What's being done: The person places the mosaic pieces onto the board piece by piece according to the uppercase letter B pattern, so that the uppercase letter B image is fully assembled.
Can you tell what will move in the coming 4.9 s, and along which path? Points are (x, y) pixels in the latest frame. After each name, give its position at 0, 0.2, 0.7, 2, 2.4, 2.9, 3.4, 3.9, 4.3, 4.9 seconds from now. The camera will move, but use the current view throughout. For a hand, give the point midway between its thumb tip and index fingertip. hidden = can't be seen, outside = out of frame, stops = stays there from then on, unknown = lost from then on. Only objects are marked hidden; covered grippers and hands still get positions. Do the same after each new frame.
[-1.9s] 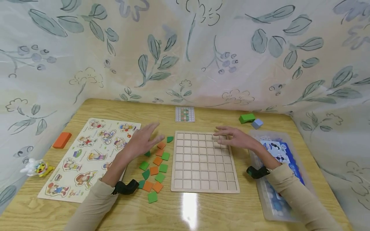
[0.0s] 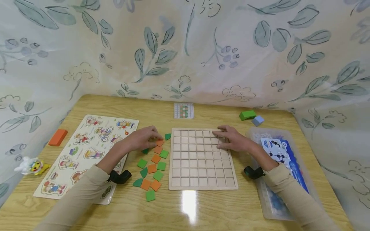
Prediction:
orange square tile: (160, 143) (159, 143) (159, 143) (160, 138) (182, 142) (192, 139) stops
left hand: (160, 143) (159, 144) (159, 144) (162, 140) (183, 144) (193, 141) stops

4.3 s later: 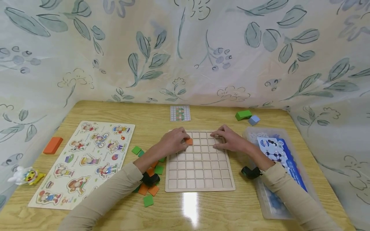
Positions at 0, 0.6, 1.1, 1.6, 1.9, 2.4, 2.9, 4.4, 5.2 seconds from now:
left hand: (190, 143) (190, 143) (179, 142) (141, 155) (139, 158) (136, 153) (136, 149) (137, 150) (137, 152)

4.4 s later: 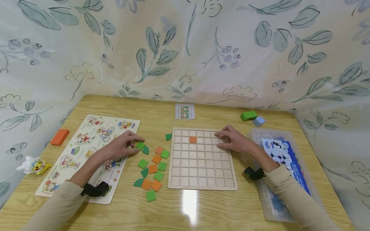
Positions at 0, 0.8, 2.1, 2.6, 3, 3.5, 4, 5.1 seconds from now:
light green square tile: (140, 146) (140, 146) (141, 146) (141, 146) (141, 145) (158, 137) (198, 139) (201, 140)
left hand: (142, 146) (142, 148) (142, 148) (142, 148) (142, 147) (161, 139) (199, 142) (204, 143)

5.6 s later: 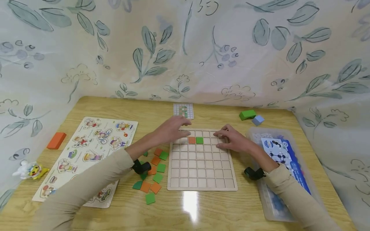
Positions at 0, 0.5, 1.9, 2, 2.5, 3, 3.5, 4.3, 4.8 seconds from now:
left hand: (191, 131) (165, 137) (169, 136) (169, 136) (169, 136) (170, 137) (167, 139) stops

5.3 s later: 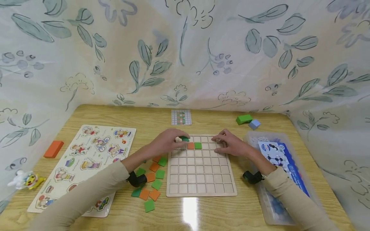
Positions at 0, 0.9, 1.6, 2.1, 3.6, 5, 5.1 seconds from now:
dark green quarter-circle tile: (185, 139) (198, 145) (198, 147) (207, 146) stops
left hand: (189, 142) (201, 147) (200, 150) (210, 149) (207, 149) (155, 158) (156, 157)

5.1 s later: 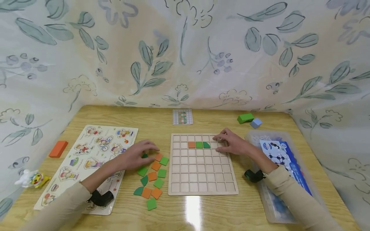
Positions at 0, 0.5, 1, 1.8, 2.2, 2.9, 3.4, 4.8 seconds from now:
orange square tile: (158, 157) (158, 157) (158, 157) (159, 157) (157, 154) (194, 150) (206, 150) (208, 151)
left hand: (158, 156) (159, 156) (161, 158) (162, 159) (160, 157) (197, 151) (210, 153) (212, 152)

